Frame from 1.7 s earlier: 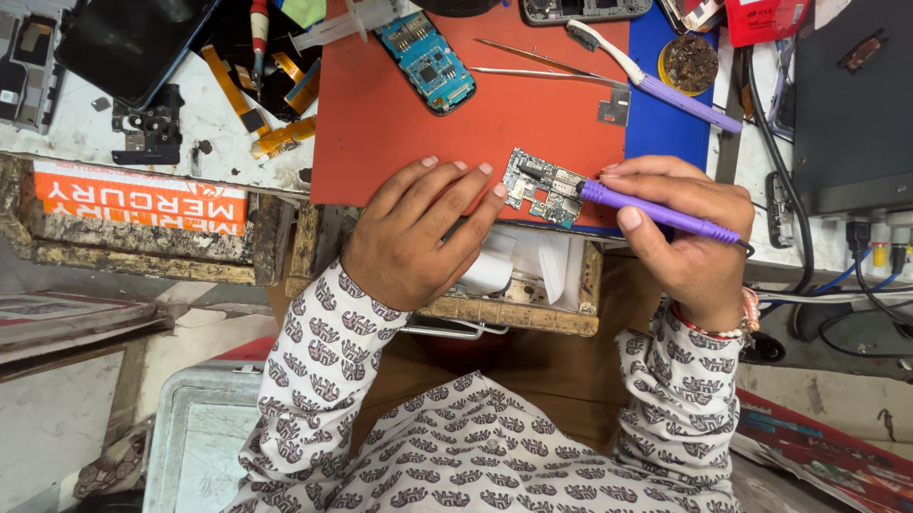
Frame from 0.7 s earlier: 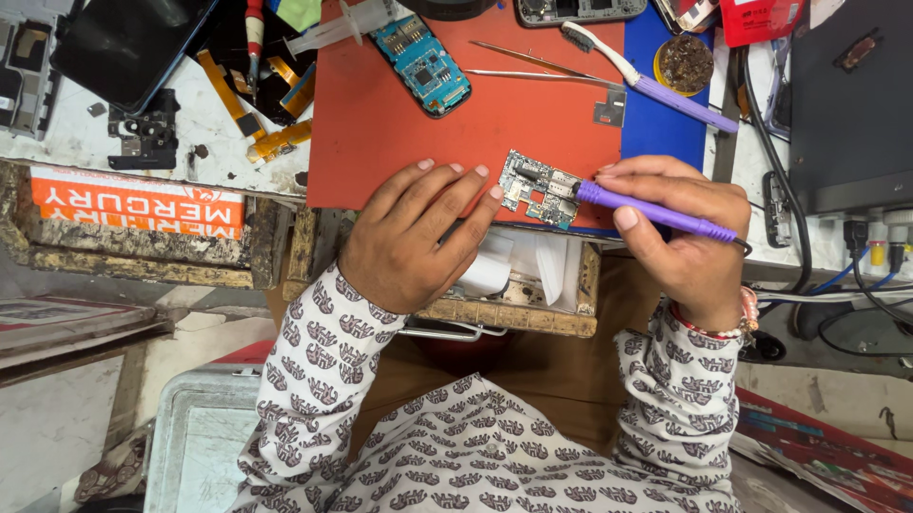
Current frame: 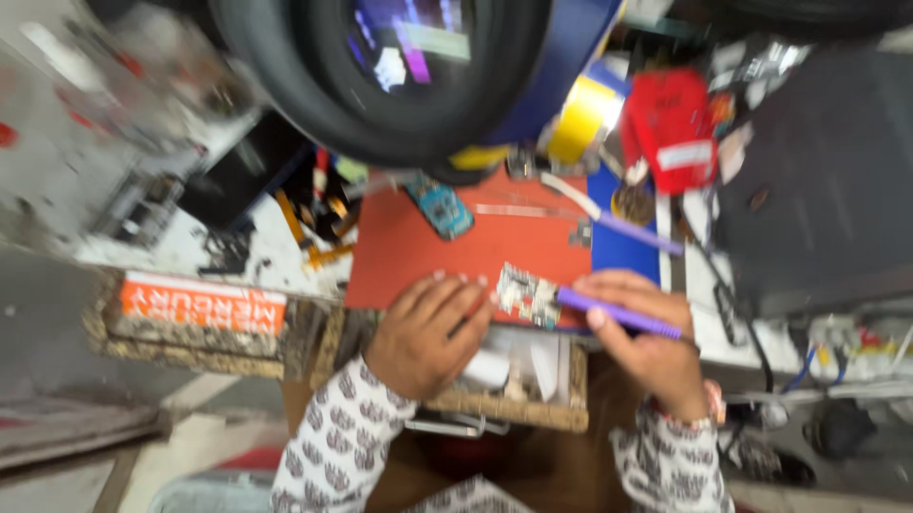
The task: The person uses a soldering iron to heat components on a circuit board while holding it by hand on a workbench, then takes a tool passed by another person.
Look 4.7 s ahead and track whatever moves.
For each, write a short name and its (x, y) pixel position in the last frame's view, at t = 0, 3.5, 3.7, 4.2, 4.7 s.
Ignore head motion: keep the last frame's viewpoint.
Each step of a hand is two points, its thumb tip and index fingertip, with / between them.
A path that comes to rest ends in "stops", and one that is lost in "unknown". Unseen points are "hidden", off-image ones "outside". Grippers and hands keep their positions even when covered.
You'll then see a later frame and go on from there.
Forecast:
left hand: (481, 327)/(490, 292) (478, 360)/(497, 332) (477, 348)/(498, 323) (484, 329)/(503, 299) (483, 326)/(504, 295)
right hand: (590, 309)/(581, 288) (569, 242)/(561, 223) (584, 266)/(574, 246) (595, 305)/(587, 285) (593, 299)/(585, 279)

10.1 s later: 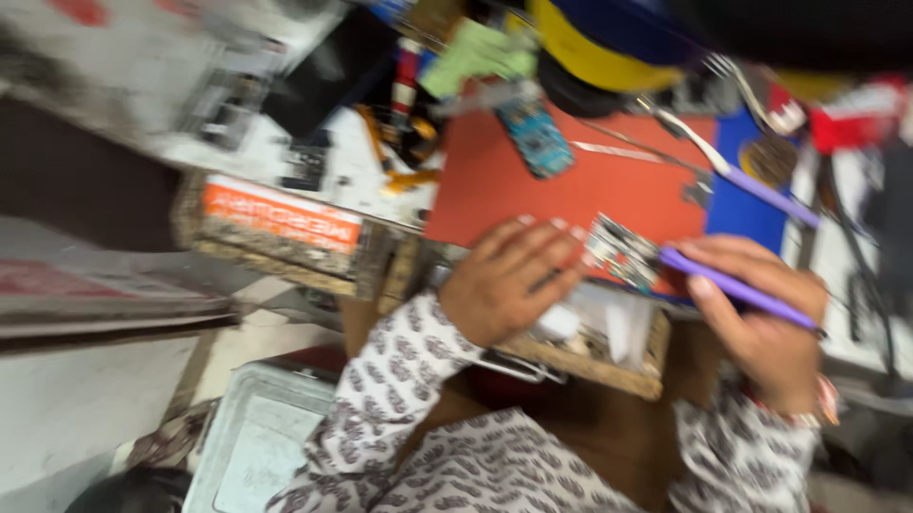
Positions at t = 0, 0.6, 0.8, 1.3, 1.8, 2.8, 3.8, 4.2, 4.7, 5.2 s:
purple soldering iron: (713, 278) (697, 284) (676, 264) (690, 275) (686, 270) stops
left hand: (554, 287)/(576, 261) (549, 309)/(567, 283) (546, 321)/(570, 286) (539, 291)/(566, 259) (533, 284)/(565, 252) stops
right hand: (690, 274)/(686, 254) (684, 278)/(679, 253) (674, 243)/(668, 219) (673, 277)/(669, 251) (672, 272)/(668, 245) (664, 279)/(657, 250) stops

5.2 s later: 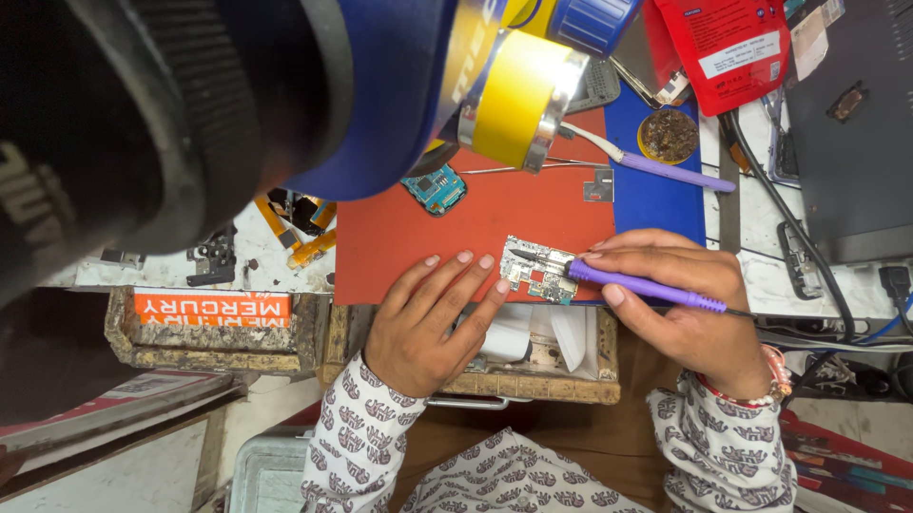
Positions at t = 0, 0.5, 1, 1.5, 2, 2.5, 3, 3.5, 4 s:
purple soldering iron: (621, 282) (627, 289) (611, 252) (636, 264) (639, 287) (636, 280) (643, 281) (634, 292) (632, 291)
left hand: (482, 314)/(501, 280) (479, 330)/(498, 296) (473, 333)/(494, 306) (472, 339)/(487, 300) (481, 321)/(503, 276) (485, 316)/(504, 272) (479, 327)/(501, 281) (481, 339)/(488, 299) (462, 384)/(487, 353)
right hand: (606, 290)/(589, 260) (612, 299)/(598, 270) (595, 261)/(585, 244) (604, 275)/(594, 250) (607, 278)/(608, 253) (603, 272)/(600, 247) (620, 282)/(606, 262) (623, 302)/(606, 279) (618, 297)/(602, 273)

